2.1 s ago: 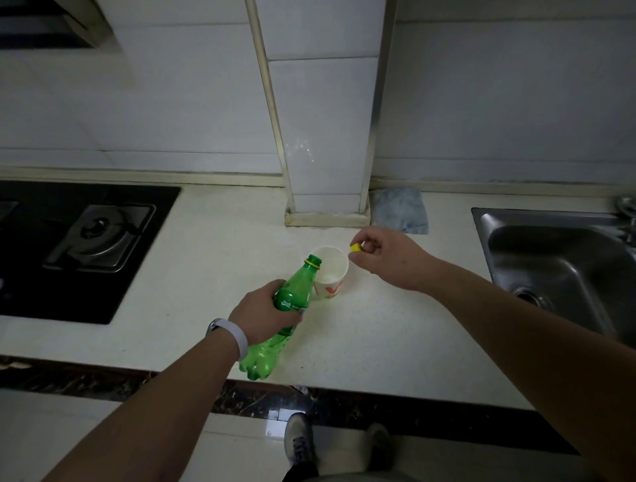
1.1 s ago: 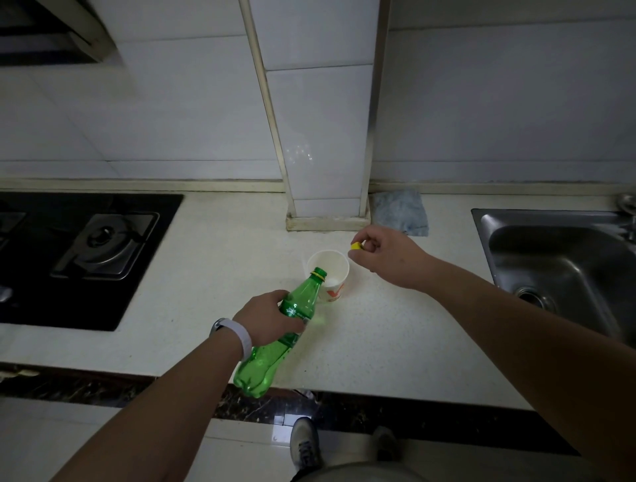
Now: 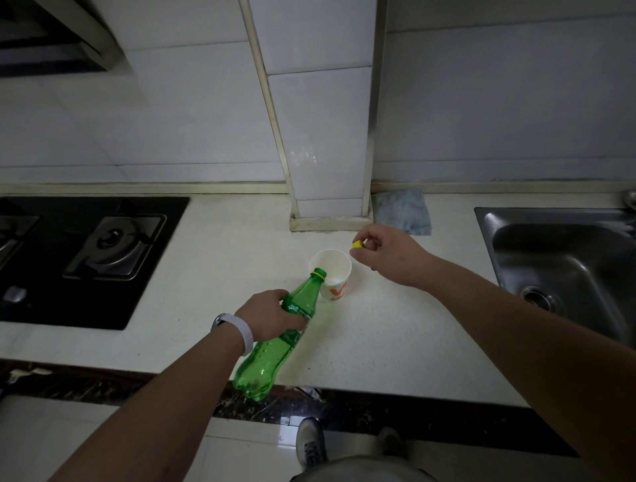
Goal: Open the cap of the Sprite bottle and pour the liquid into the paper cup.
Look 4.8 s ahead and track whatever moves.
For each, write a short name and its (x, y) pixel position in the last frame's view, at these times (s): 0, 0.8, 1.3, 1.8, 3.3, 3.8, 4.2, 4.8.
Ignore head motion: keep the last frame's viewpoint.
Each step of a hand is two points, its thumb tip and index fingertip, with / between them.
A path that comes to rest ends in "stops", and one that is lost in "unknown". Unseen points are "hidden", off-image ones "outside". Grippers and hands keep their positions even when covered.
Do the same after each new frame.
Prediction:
green Sprite bottle: (280, 335) (280, 333) (277, 331) (277, 328) (276, 329) (273, 329) (271, 328) (271, 324)

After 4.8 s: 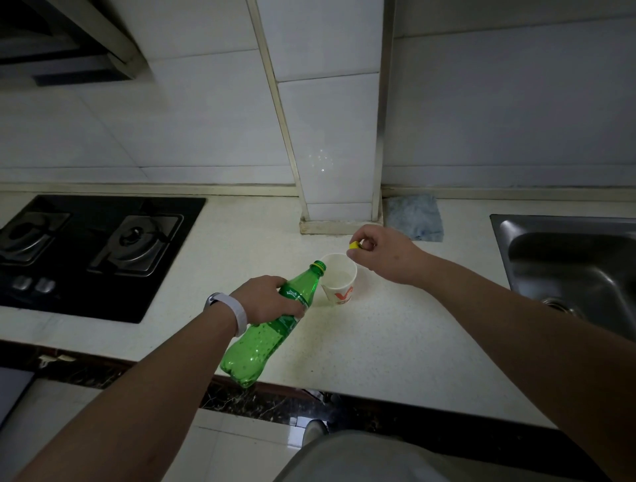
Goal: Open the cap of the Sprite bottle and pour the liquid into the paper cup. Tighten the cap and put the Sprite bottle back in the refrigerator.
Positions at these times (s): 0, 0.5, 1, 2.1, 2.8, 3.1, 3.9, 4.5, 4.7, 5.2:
green Sprite bottle: (273, 325) (278, 315) (292, 287) (279, 242) (278, 243) (282, 245) (287, 255) (283, 263) (281, 267) (281, 274)
yellow bottle cap: (355, 245) (356, 242) (358, 230) (297, 197) (292, 189) (291, 187) (301, 199) (300, 206) (303, 208) (305, 218)
left hand: (304, 311)/(294, 292) (307, 305)/(300, 281) (308, 289)/(311, 255) (293, 258)/(290, 210) (292, 258)/(289, 208) (293, 259)/(291, 211) (300, 268)/(298, 220) (294, 276)/(293, 230) (295, 277)/(290, 231) (291, 285)/(297, 239)
right hand: (347, 249)/(351, 247) (349, 247)/(353, 245) (352, 239)/(354, 227) (298, 198)/(282, 188) (298, 200)/(275, 180) (284, 197)/(311, 194) (294, 208)/(289, 182) (299, 209)/(291, 202) (300, 212)/(302, 209) (303, 225)/(286, 213)

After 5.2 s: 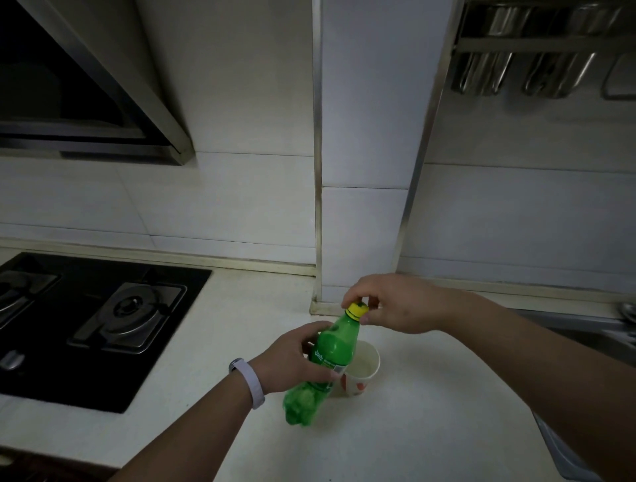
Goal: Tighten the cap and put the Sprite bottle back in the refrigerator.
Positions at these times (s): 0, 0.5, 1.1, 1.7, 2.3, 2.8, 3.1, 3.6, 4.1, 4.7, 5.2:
green Sprite bottle: (326, 365) (327, 358) (321, 354) (297, 344) (252, 342) (103, 459) outside hidden hidden hidden hidden
yellow bottle cap: (358, 310) (353, 301) (351, 302) (307, 289) (226, 272) (10, 375) outside hidden hidden hidden hidden
left hand: (338, 377)/(340, 328) (343, 370)/(338, 320) (338, 367)/(332, 320) (310, 358)/(303, 313) (267, 349)/(243, 312) (131, 445)/(76, 410) outside unknown
right hand: (356, 317)/(338, 303) (345, 308)/(345, 298) (347, 306)/(348, 299) (319, 313)/(317, 274) (300, 329)/(286, 290) (189, 421)/(159, 373) outside outside outside outside unknown

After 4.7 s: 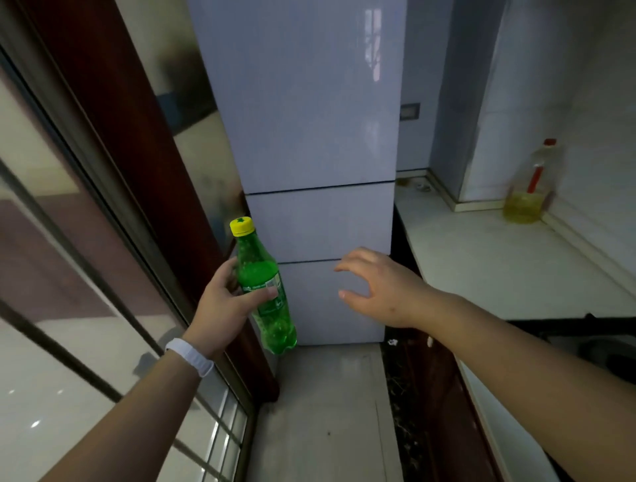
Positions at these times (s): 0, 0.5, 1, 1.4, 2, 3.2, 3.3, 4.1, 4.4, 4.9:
green Sprite bottle: (263, 289) (242, 217) (231, 176) (225, 169) (221, 177) (210, 189) (212, 193) (226, 216) (250, 224) (292, 193)
yellow bottle cap: (241, 226) (226, 171) (214, 137) (207, 127) (199, 137) (190, 146) (190, 150) (206, 165) (232, 168) (283, 132)
white upper refrigerator door: (308, 84) (308, 84) (308, 84) (308, 84) (283, 64) (288, 68) (291, 71) (307, 85) (321, 87) (384, 68)
left hand: (274, 295)/(256, 260) (247, 212)/(233, 191) (233, 170)/(220, 152) (230, 159)/(214, 143) (227, 163)/(207, 150) (213, 176)/(194, 160) (213, 182)/(198, 166) (227, 212)/(213, 187) (252, 222)/(240, 194) (290, 192)/(289, 164)
right hand: (339, 290)/(334, 266) (281, 211)/(280, 197) (252, 173)/(250, 161) (241, 150)/(236, 141) (225, 134)/(228, 133) (228, 159)/(229, 153) (230, 158)/(229, 155) (268, 192)/(264, 179) (308, 208)/(301, 189) (359, 212)/(356, 177)

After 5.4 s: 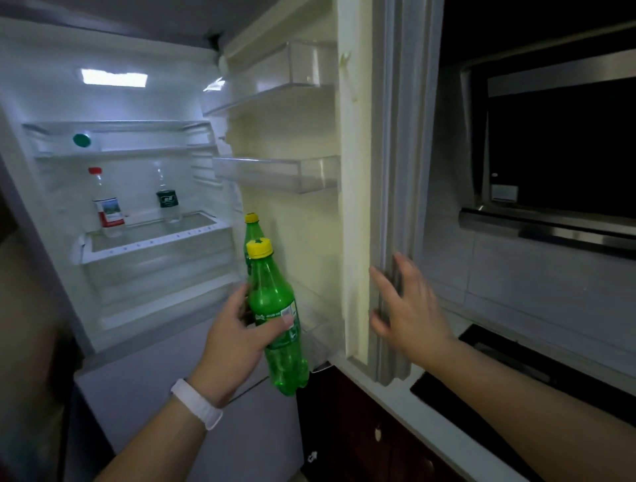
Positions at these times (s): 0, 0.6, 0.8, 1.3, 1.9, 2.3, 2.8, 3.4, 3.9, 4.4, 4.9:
green Sprite bottle: (276, 319) (286, 238) (296, 245) (307, 260) (289, 268) (289, 268) (289, 268) (289, 268) hidden hidden hidden
yellow bottle cap: (259, 247) (260, 184) (279, 197) (302, 219) (283, 223) (283, 223) (283, 223) hidden hidden hidden hidden
white upper refrigerator door: (318, 194) (340, 184) (343, 186) (342, 184) (341, 185) (332, 187) (297, 205) (199, 216) (177, 193) (172, 201) (155, 199)
left hand: (295, 321)/(275, 282) (299, 235)/(281, 218) (311, 240)/(289, 224) (322, 256)/(303, 239) (306, 250)/(280, 233) (280, 258)/(265, 242) (237, 308)/(220, 277) (162, 342)/(143, 314) (78, 365)/(47, 342) (102, 362)/(68, 339) (109, 338)/(76, 319)
right hand: (373, 317)/(376, 268) (397, 295)/(398, 260) (404, 290)/(403, 256) (409, 286)/(406, 255) (403, 298)/(401, 268) (389, 315)/(384, 281) (336, 341)/(324, 303) (244, 344)/(228, 308) (147, 353)/(151, 286) (148, 318)/(138, 276) (151, 306)/(131, 274)

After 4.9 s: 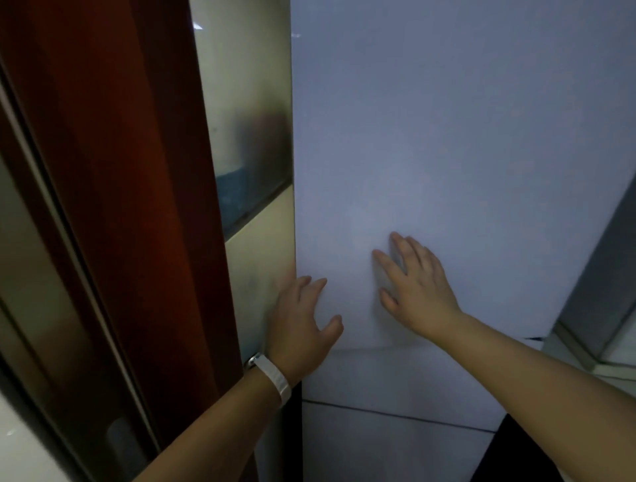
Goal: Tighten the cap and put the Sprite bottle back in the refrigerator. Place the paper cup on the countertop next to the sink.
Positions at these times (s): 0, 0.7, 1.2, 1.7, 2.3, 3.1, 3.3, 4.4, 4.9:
white upper refrigerator door: (447, 169) (435, 170) (448, 172) (421, 185) (421, 185) hidden hidden hidden hidden
left hand: (341, 314)/(323, 277) (346, 294)/(332, 260) (374, 282)/(358, 258) (440, 312)/(431, 285) outside unknown
right hand: (385, 293)/(381, 250) (387, 265)/(375, 235) (388, 266)/(375, 238) (478, 312)/(485, 281) outside unknown

